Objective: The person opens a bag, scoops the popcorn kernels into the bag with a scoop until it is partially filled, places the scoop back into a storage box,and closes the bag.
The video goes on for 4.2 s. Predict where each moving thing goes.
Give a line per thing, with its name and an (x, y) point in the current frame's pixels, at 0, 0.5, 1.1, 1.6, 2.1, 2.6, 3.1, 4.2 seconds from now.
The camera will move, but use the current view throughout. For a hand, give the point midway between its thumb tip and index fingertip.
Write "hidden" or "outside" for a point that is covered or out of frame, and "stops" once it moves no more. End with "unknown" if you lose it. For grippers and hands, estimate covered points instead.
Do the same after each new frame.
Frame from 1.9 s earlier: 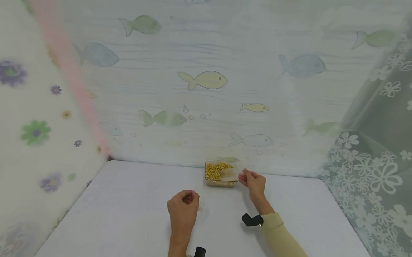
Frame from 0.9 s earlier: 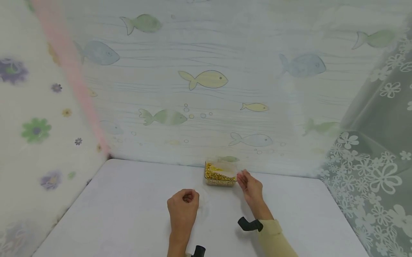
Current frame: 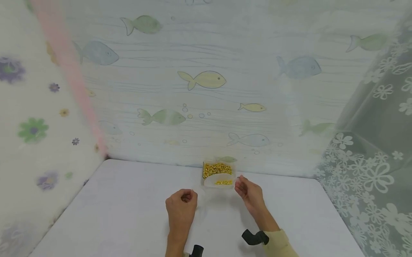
translucent white plastic scoop: (223, 181) (219, 190) (217, 191) (213, 189) (212, 189) (214, 192) (225, 188) (227, 170)
right hand: (237, 177) (234, 183) (232, 182) (229, 177) (227, 178) (230, 183) (242, 182) (242, 168)

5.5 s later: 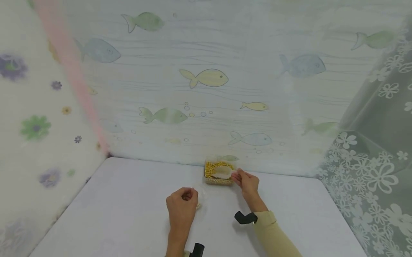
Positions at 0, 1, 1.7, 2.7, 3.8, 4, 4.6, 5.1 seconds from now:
translucent white plastic scoop: (225, 173) (226, 168) (226, 166) (223, 189) (215, 189) stops
right hand: (236, 170) (241, 168) (243, 168) (239, 183) (232, 176) (231, 176) (232, 179) (234, 181)

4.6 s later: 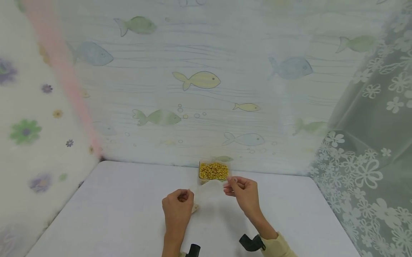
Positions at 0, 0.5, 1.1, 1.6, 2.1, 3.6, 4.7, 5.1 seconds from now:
translucent white plastic scoop: (210, 189) (212, 189) (212, 188) (216, 185) (226, 171) (221, 173) stops
right hand: (226, 179) (228, 181) (227, 180) (233, 176) (244, 165) (234, 173) (240, 170) (240, 169)

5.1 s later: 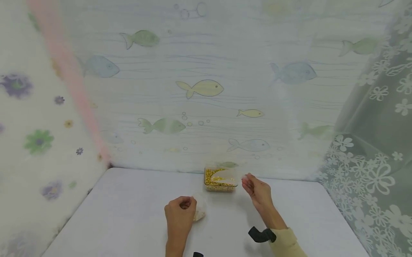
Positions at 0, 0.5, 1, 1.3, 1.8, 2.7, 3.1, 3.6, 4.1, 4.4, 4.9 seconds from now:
translucent white plastic scoop: (227, 177) (222, 183) (217, 189) (215, 191) (211, 193) (226, 180) (232, 180) (232, 176) (231, 177) (230, 178) (228, 180)
right hand: (245, 175) (239, 177) (235, 181) (232, 181) (227, 183) (246, 176) (248, 175) (242, 170) (239, 171) (241, 173) (241, 178)

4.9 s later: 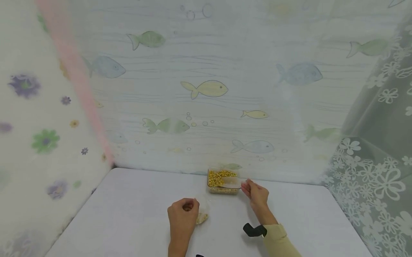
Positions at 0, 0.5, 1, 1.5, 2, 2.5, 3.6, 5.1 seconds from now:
translucent white plastic scoop: (232, 182) (231, 180) (231, 177) (231, 175) (230, 175) (229, 177) (217, 195) (219, 194)
right hand: (245, 180) (246, 180) (246, 178) (248, 177) (249, 176) (248, 176) (234, 186) (236, 185)

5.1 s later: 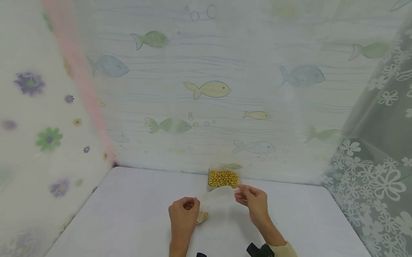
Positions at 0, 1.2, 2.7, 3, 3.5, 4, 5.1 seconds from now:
translucent white plastic scoop: (220, 194) (238, 182) (233, 182) (233, 179) (232, 178) (230, 182) (219, 200)
right hand: (237, 185) (245, 176) (247, 181) (248, 178) (247, 179) (247, 182) (234, 192)

